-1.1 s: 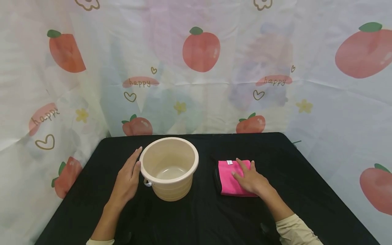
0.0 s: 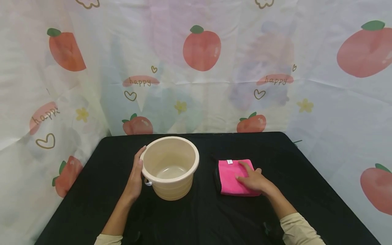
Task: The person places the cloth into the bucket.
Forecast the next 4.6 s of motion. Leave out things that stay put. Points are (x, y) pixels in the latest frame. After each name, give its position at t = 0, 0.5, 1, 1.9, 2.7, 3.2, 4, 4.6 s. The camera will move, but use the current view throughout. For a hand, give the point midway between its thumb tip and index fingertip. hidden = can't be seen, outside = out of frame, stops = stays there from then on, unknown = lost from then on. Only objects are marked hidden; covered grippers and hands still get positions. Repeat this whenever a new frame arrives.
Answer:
folded pink cloth: (238, 178) (237, 177) (236, 175) (237, 171) (242, 162) (242, 157) (240, 150) (237, 145)
right hand: (245, 169) (244, 169) (245, 166) (248, 157) (253, 148) (254, 142) (253, 133) (251, 128)

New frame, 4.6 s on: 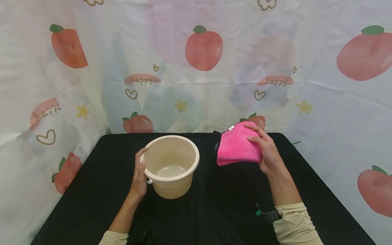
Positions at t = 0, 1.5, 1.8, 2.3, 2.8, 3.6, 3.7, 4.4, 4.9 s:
folded pink cloth: (238, 144) (210, 141) (203, 144) (195, 150) (189, 151) (186, 153) (186, 153) (185, 153) (173, 164)
right hand: (252, 128) (226, 127) (220, 129) (210, 134) (204, 138) (198, 143) (198, 143) (196, 145) (196, 146)

